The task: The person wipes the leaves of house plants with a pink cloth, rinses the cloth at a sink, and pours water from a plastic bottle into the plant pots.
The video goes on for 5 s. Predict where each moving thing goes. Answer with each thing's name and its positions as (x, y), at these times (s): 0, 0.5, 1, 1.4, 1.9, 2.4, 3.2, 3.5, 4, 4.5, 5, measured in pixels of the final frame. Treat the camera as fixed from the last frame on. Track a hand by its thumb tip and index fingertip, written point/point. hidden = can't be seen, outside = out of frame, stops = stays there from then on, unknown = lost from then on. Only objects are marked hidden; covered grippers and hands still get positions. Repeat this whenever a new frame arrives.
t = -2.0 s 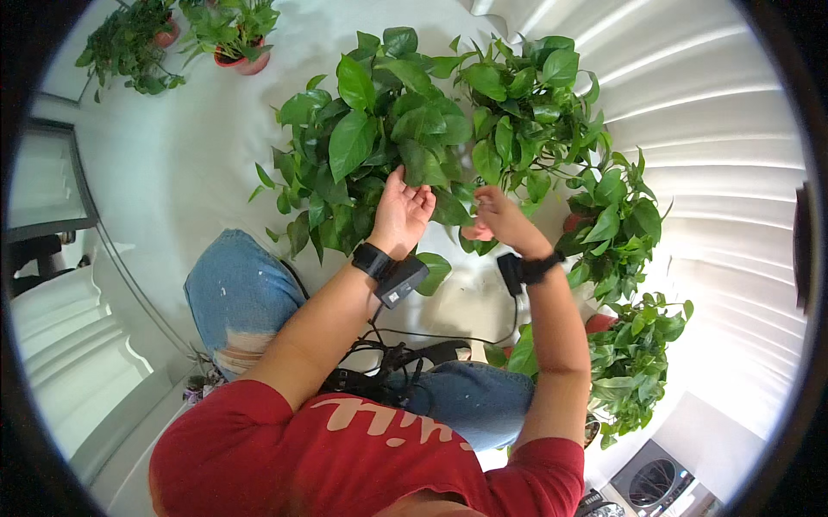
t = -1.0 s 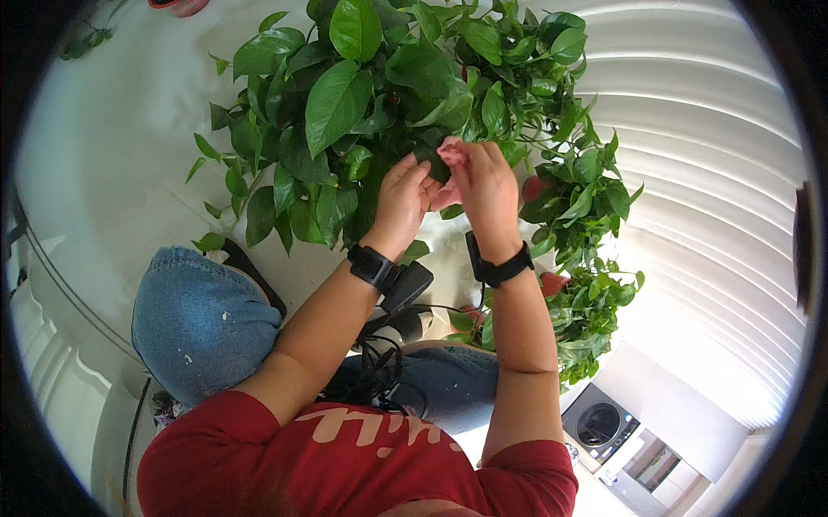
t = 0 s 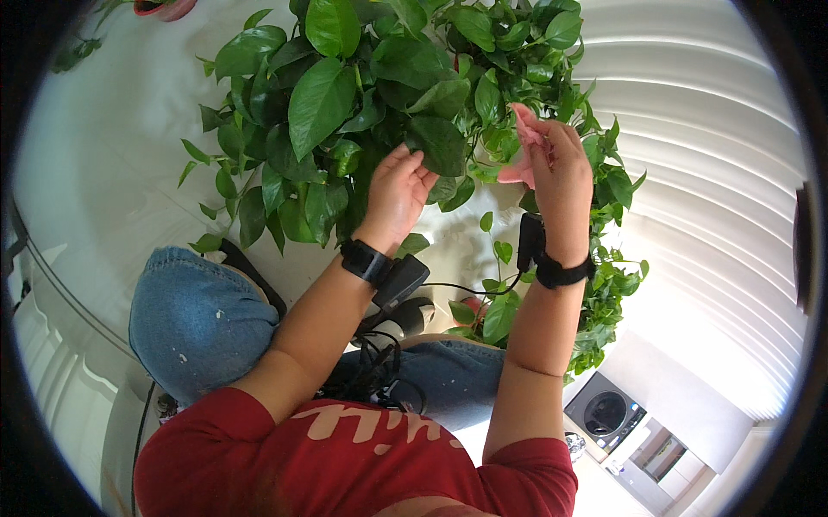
pink cloth: (524, 140) (416, 137) (444, 133) (510, 171) (560, 121) (411, 121) (422, 58) (420, 54) (381, 93) (381, 77) (495, 84)
left hand: (416, 155)/(425, 139) (413, 148)/(429, 137) (405, 137)/(410, 143) (447, 152)/(459, 199) (485, 19)/(469, 15) (444, 61)/(412, 57) (419, 38)/(413, 59) (411, 37)/(410, 58) (413, 32)/(419, 53) (407, 33)/(410, 56) outside
right hand: (534, 143)/(533, 128) (435, 169)/(419, 145) (446, 175)/(446, 128) (518, 153)/(523, 124) (586, 104)/(591, 84) (418, 137)/(419, 135) (421, 86)/(418, 66) (412, 81)/(412, 62) (395, 118)/(387, 98) (383, 108)/(377, 87) (520, 60)/(526, 42)

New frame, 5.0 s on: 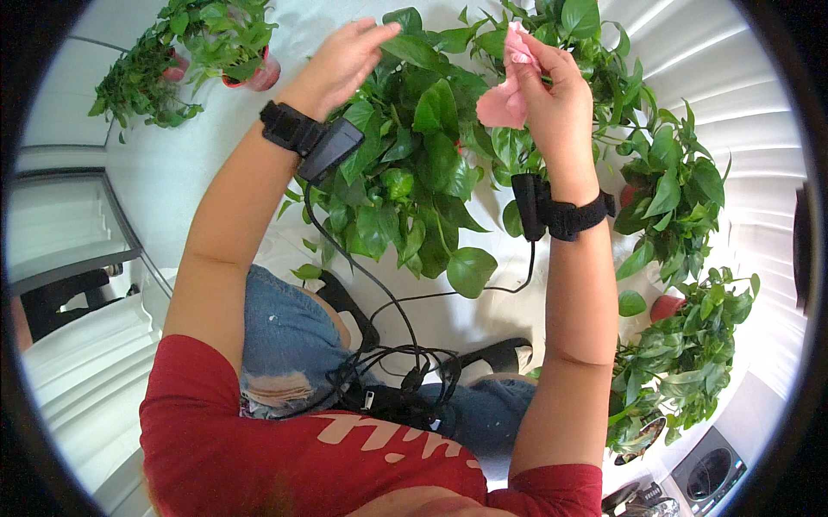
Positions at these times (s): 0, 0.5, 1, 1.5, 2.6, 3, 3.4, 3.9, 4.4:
pink cloth: (508, 88) (427, 68) (412, 58) (441, 70) (556, 226) (503, 257) (483, 259) (484, 267) (496, 280)
left hand: (383, 27)/(388, 27) (397, 43)/(428, 60) (397, 42)/(436, 61) (393, 32)/(432, 47) (456, 298)/(450, 267) (485, 267)/(493, 244) (478, 276)/(484, 255) (460, 255)/(482, 247) (482, 240)/(503, 239)
right hand: (518, 56)/(519, 38) (435, 82)/(426, 76) (426, 72)/(418, 64) (447, 85)/(444, 84) (557, 230)/(556, 209) (508, 278)/(499, 263) (493, 268)/(486, 248) (488, 285)/(482, 269) (499, 301)/(499, 282)

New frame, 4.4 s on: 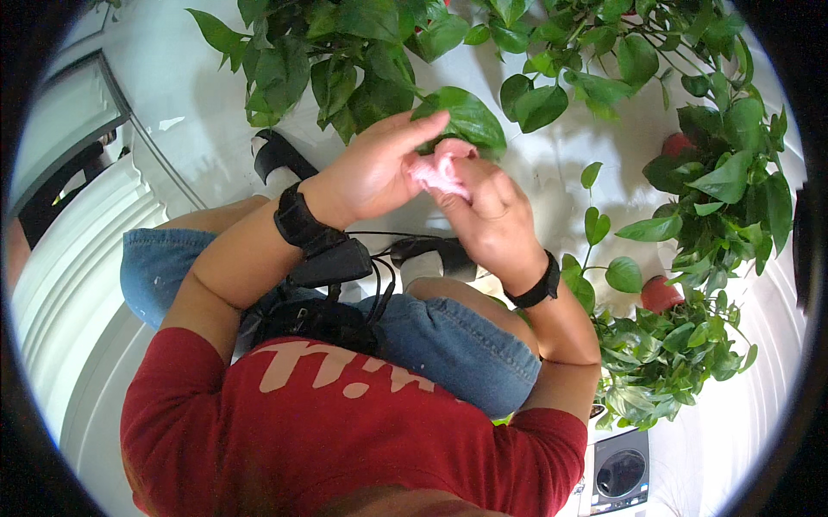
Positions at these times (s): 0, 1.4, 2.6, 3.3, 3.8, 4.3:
pink cloth: (444, 169) (572, 118) (398, 77) (388, 86) (387, 72) (398, 87)
left hand: (430, 109)/(469, 114) (457, 184)/(469, 174) (369, 98)/(395, 79) (377, 73)/(394, 69) (363, 59)/(403, 58) (368, 65)/(418, 68)
right hand: (442, 199)/(444, 174) (565, 152)/(563, 104) (436, 97)/(407, 72) (401, 105)/(399, 89) (420, 95)/(394, 72) (417, 93)/(404, 82)

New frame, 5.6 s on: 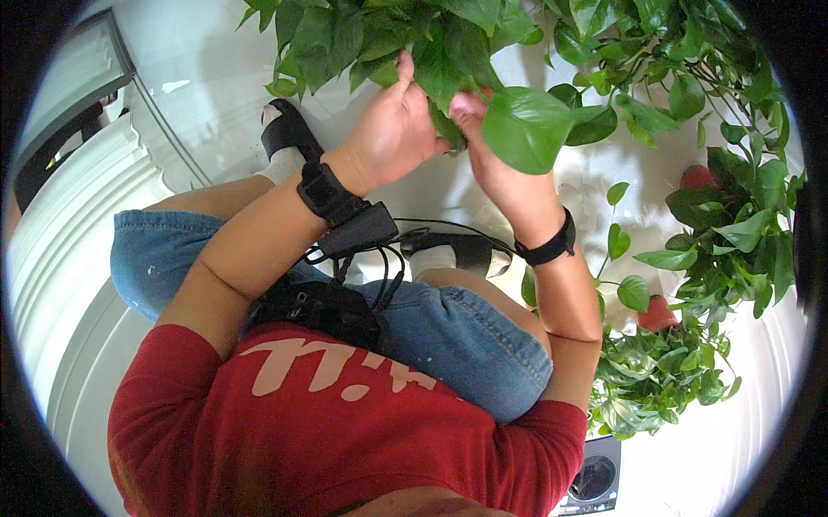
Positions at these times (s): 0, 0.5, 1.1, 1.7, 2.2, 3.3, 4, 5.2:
pink cloth: (466, 105) (471, 123) (497, 158) (509, 197) (462, 117) (401, 67) (419, 111) (429, 88)
left hand: (401, 51)/(472, 68) (449, 80)/(497, 99) (445, 75)/(493, 95) (378, 150)/(368, 152) (398, 81)/(411, 33) (390, 52)/(412, 48) (393, 70)/(408, 81) (417, 75)/(429, 75)
right hand: (467, 117)/(462, 106) (492, 160)/(474, 135) (502, 180)/(490, 169) (526, 221)/(491, 194) (474, 143)/(455, 102) (413, 97)/(393, 73) (428, 131)/(407, 109) (436, 111)/(429, 87)

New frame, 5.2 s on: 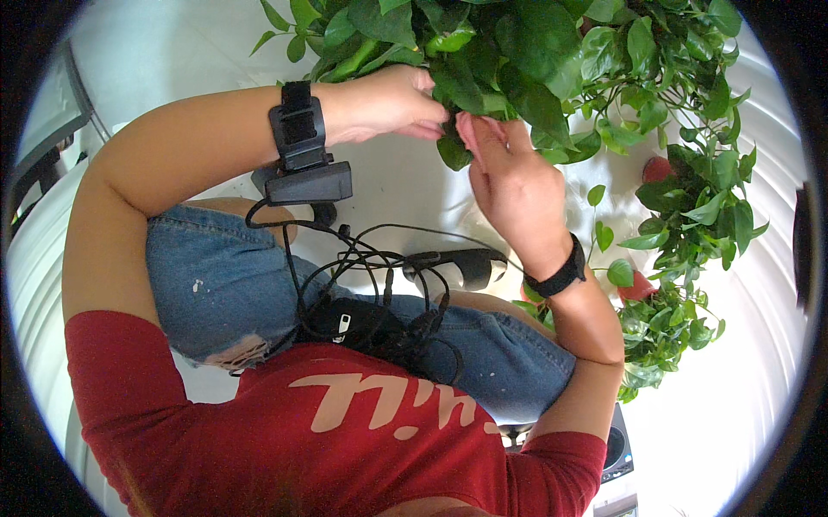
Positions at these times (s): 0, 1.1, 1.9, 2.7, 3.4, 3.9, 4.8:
pink cloth: (474, 132) (489, 197) (322, 85) (409, 14) (412, 8) (430, 17) (363, 42)
left hand: (453, 116)/(457, 115) (446, 106)/(443, 125) (376, 8)/(386, 34) (397, 39)/(420, 42) (388, 49)/(421, 31) outside outside/(375, 25)
right hand: (480, 152)/(475, 131) (504, 219)/(462, 182) (336, 122)/(306, 66) (417, 43)/(398, 6) (416, 31)/(405, 7) (441, 57)/(409, 22) (373, 68)/(363, 44)

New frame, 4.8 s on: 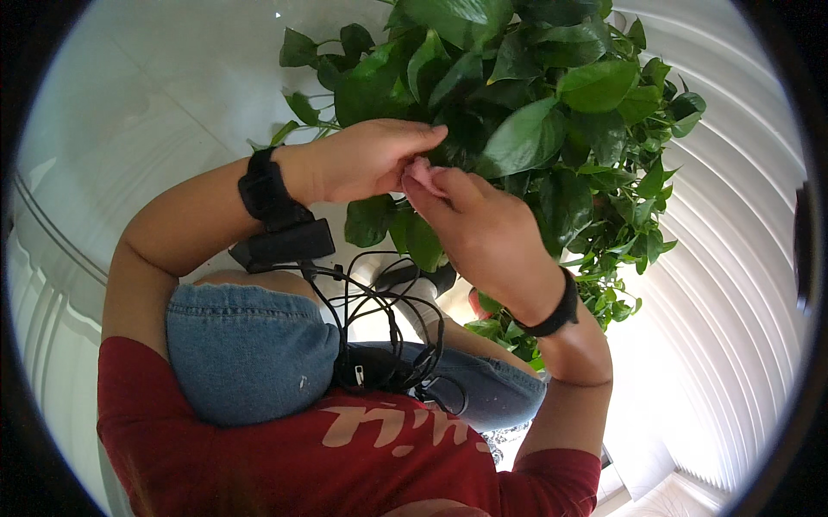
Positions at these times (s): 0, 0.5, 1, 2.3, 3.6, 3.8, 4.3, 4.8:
pink cloth: (426, 177) (454, 136) (457, 140) (434, 98) (552, 123) (522, 136) (499, 155) (555, 147)
left hand: (422, 115)/(438, 160) (452, 83)/(457, 54) (419, 72)/(430, 82) (399, 52)/(454, 89) (503, 96)/(518, 103) (493, 94)/(508, 99) (496, 95)/(510, 105) (503, 126)/(498, 131)
right hand: (438, 210)/(429, 183) (459, 167)/(446, 128) (453, 170)/(450, 131) (438, 120)/(431, 81) (549, 146)/(543, 110) (532, 163)/(514, 133) (507, 186)/(496, 160) (558, 170)/(551, 134)

